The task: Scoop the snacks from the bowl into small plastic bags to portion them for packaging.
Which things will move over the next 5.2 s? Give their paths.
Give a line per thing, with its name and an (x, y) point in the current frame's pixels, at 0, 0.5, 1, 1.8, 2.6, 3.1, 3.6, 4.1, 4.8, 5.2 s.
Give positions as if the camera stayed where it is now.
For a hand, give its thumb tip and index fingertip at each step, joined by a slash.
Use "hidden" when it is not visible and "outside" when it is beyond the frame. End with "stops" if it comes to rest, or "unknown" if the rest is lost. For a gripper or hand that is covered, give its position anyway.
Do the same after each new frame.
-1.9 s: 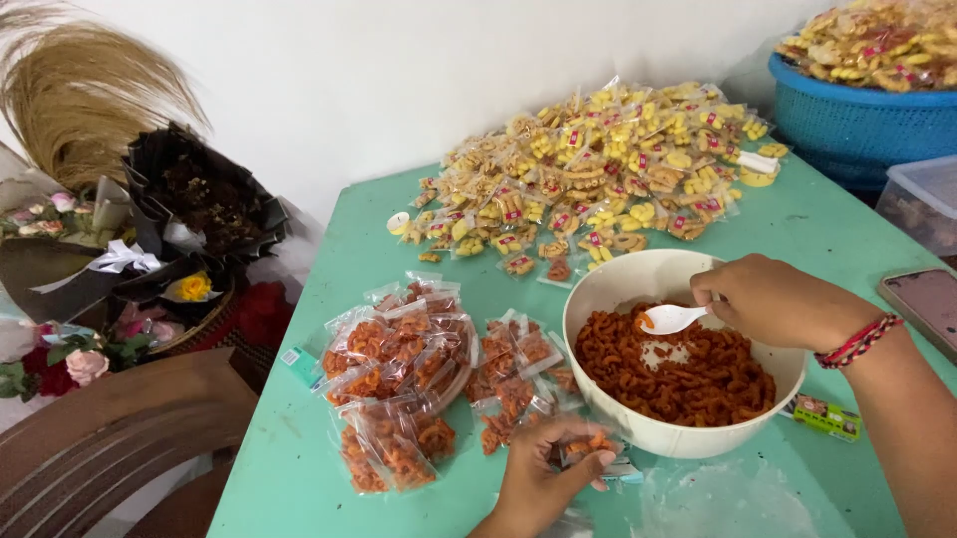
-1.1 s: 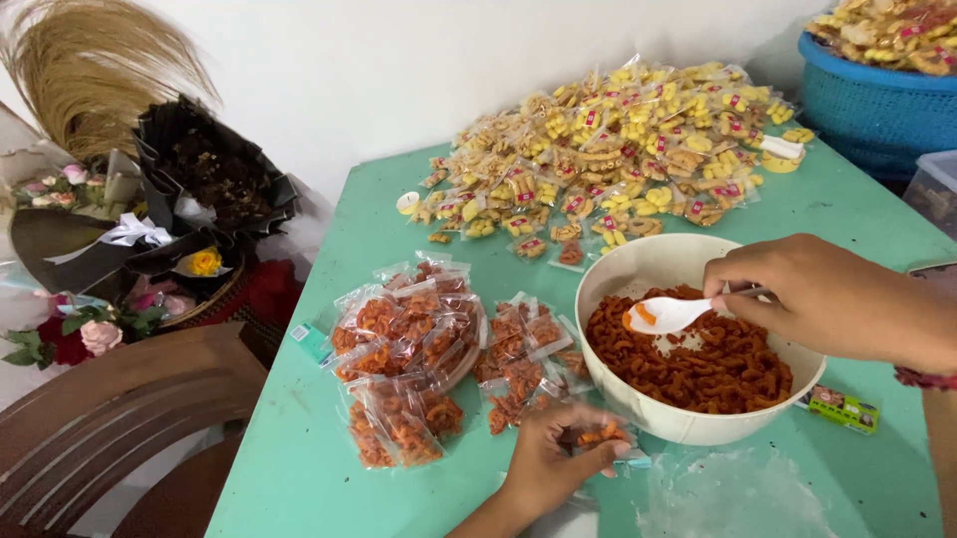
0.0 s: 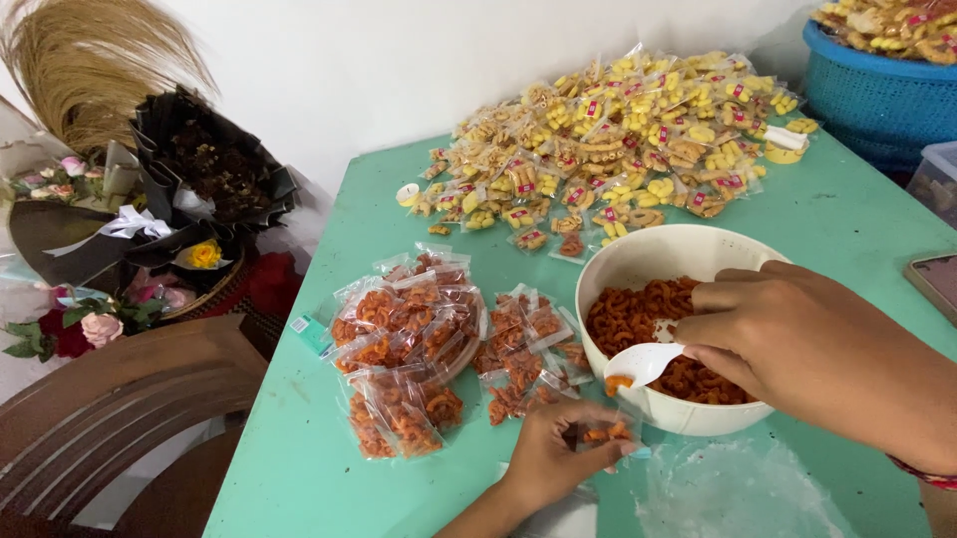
white plastic spoon: (658, 359) (660, 308) (711, 300) (685, 326) (695, 314) (662, 328) (640, 350) (672, 300) (692, 335) (694, 318)
small clear plastic snack bag: (606, 424) (599, 418) (600, 421) (601, 421) (600, 419) (601, 418) (601, 415) (588, 422) (578, 419) (568, 398)
left hand: (632, 445)/(630, 426) (619, 421)/(625, 426) (621, 425)/(623, 434) (621, 428)/(625, 432) (625, 435)/(623, 425) (626, 437)/(622, 426) (624, 437)/(620, 423) (617, 437)/(609, 418) (611, 425)/(608, 408) (593, 404)/(586, 382)
right hand: (692, 357)/(704, 364) (702, 316)/(684, 299) (765, 290)/(740, 308) (711, 313)/(700, 327) (727, 297)/(717, 319) (710, 324)/(680, 319) (700, 353)/(665, 349) (718, 305)/(694, 294) (724, 313)/(719, 337) (725, 298)/(731, 326)

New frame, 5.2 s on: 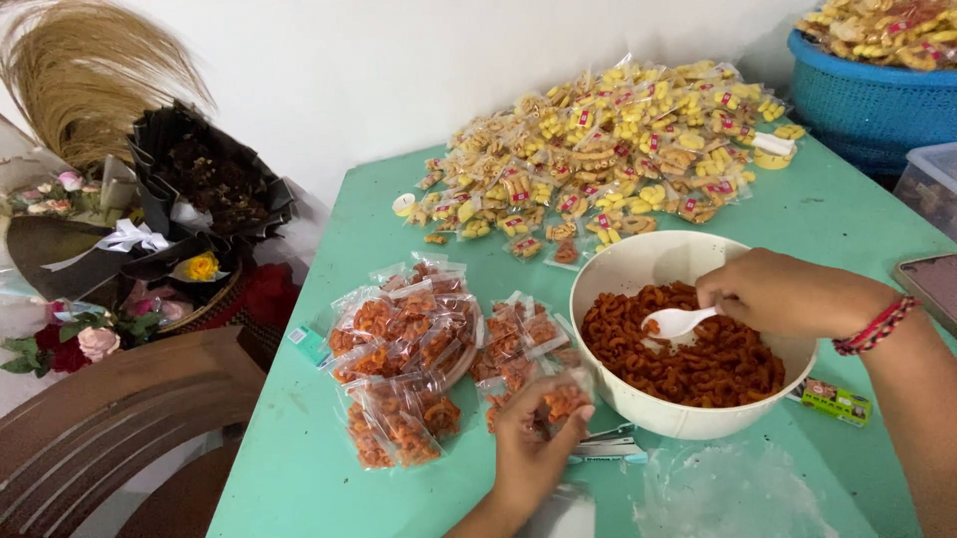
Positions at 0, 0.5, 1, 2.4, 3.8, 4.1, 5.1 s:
white plastic spoon: (686, 320) (652, 298) (644, 330) (680, 332) (635, 341) (613, 309) (612, 290)
small clear plastic snack bag: (564, 400) (584, 412) (594, 413) (586, 409) (595, 411) stops
left hand: (588, 406)/(581, 384) (612, 429)/(607, 395) (615, 428)/(616, 406) (604, 420)/(607, 407) (617, 429)/(617, 411) (614, 424)/(619, 411) (610, 416)/(616, 411)
right hand: (716, 299)/(723, 327) (697, 291)/(664, 291) (695, 328)/(660, 318) (714, 316)/(701, 334) (676, 337)/(654, 337) (676, 310)/(641, 297) (610, 329)/(601, 311)

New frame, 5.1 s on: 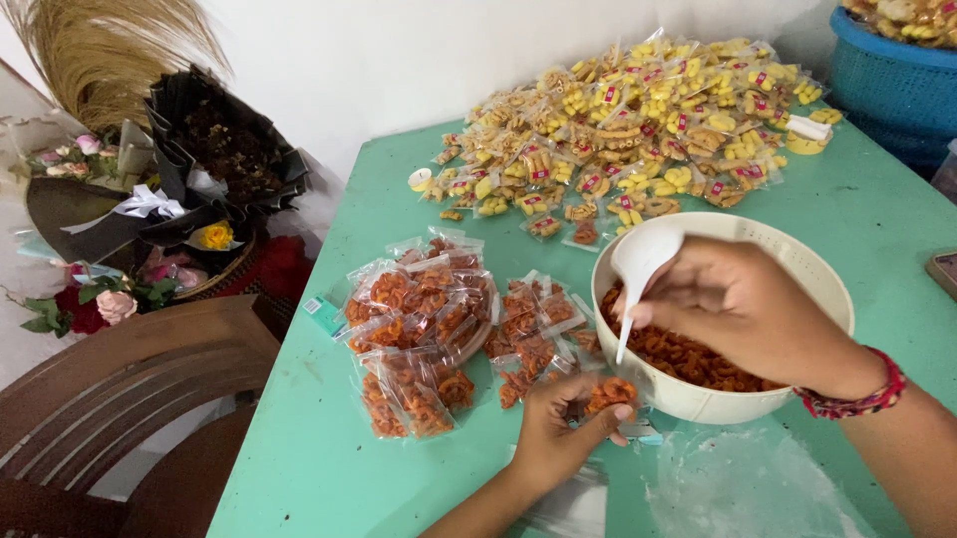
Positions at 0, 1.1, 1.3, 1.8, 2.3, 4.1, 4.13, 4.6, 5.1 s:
white plastic spoon: (637, 276) (689, 211) (693, 278) (706, 308) (692, 305) (767, 235) (769, 230) (755, 238) (741, 246)
small clear plastic snack bag: (610, 393) (605, 393) (601, 391) (602, 389) (597, 387) (542, 380) (520, 381) (410, 411) (407, 414)
left hand: (626, 406)/(632, 401) (618, 393)/(629, 395) (615, 393)/(623, 393) (612, 391)/(620, 389) (612, 394)/(617, 380) (551, 375)/(565, 361) (524, 383)/(537, 364) (409, 424)/(400, 419) (399, 420)/(370, 398)
right hand: (633, 317)/(623, 298) (713, 240)/(700, 230) (739, 263)/(716, 281) (772, 294)/(754, 288) (722, 282)/(714, 306) (794, 266)/(785, 234) (794, 266)/(785, 234) unknown

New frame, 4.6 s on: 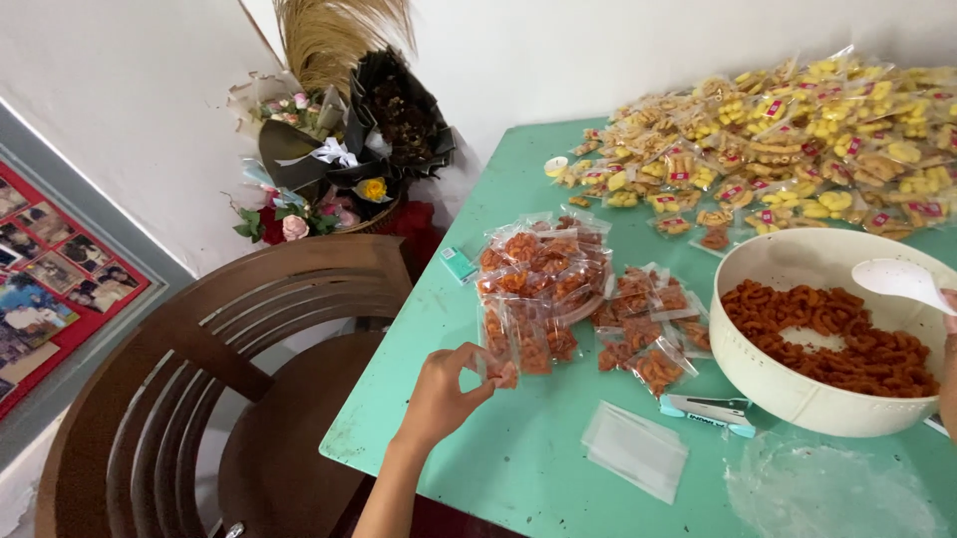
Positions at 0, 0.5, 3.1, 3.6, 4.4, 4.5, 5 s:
white plastic spoon: (920, 292) (899, 299) (905, 313) (895, 307) (922, 264) (928, 240) (831, 257)
small clear plastic snack bag: (636, 450) (636, 450) (636, 450) (645, 469) (742, 326) (761, 304) (761, 272)
left hand: (493, 380)/(487, 372) (483, 377)/(464, 350) outside (638, 496)/(646, 487) (713, 315)/(718, 307) (729, 283)/(731, 274) (753, 291)/(755, 287)

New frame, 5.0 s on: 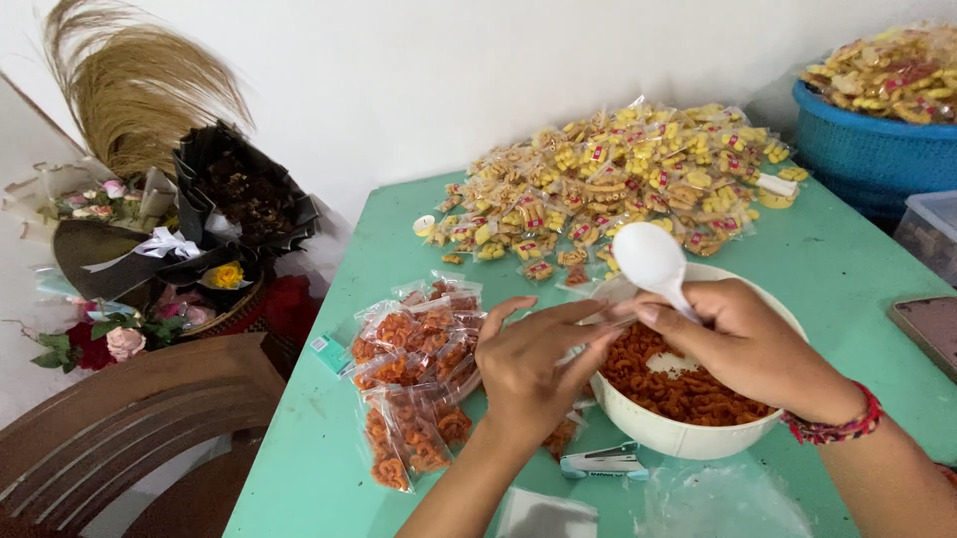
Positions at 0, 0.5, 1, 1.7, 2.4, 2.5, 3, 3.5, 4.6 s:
white plastic spoon: (664, 279) (671, 267) (688, 263) (713, 250) (674, 268) (657, 281) (669, 278) (705, 295) (696, 348)
small clear plastic snack bag: (613, 306) (613, 313) (622, 316) (632, 312) (629, 325) (626, 338) (630, 337) (571, 421) (591, 449)
left hand: (609, 329)/(609, 327) (642, 335)/(613, 311) (603, 315)/(592, 291) (583, 320)/(585, 305) (646, 370)/(605, 286) (631, 360)/(615, 292) (595, 344)/(590, 338) (602, 433)/(596, 430) (623, 458)/(613, 455)
right hand: (645, 310)/(602, 303) (627, 338)/(609, 325) (642, 325)/(625, 315) (672, 318)/(653, 302) (649, 332)/(635, 320) (641, 341)/(669, 357) (642, 344)/(630, 337) (774, 295)/(719, 288) (744, 329)/(746, 364)

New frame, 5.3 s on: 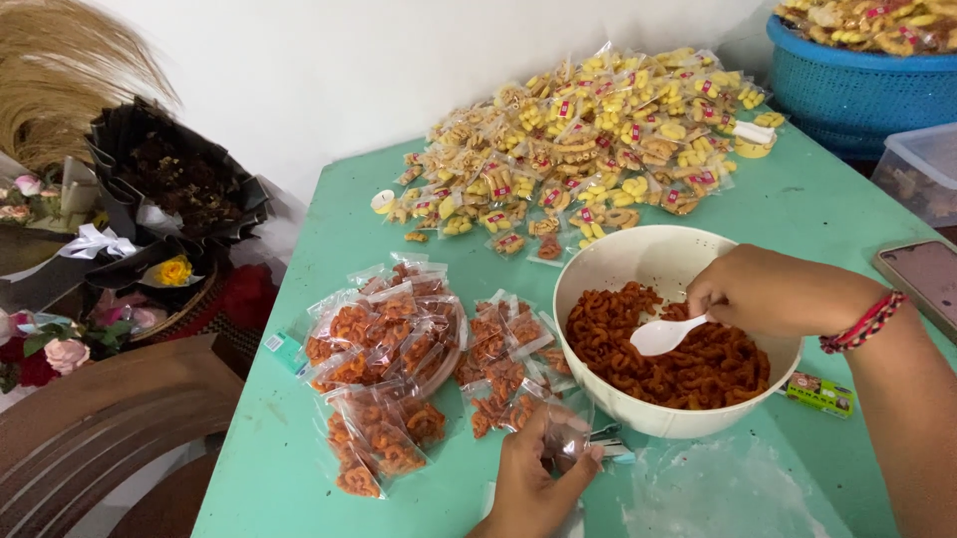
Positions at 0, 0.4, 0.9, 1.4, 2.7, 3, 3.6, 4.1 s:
white plastic spoon: (671, 332) (673, 334) (669, 317) (604, 350) (668, 305) (667, 297) (611, 349) (599, 351)
right hand: (709, 308)/(709, 337) (703, 310)/(698, 333) (705, 297)/(690, 317) (660, 343)/(627, 345) (724, 288)/(696, 304) (733, 284)/(686, 297) (674, 338)/(627, 344) (672, 346)/(627, 340)

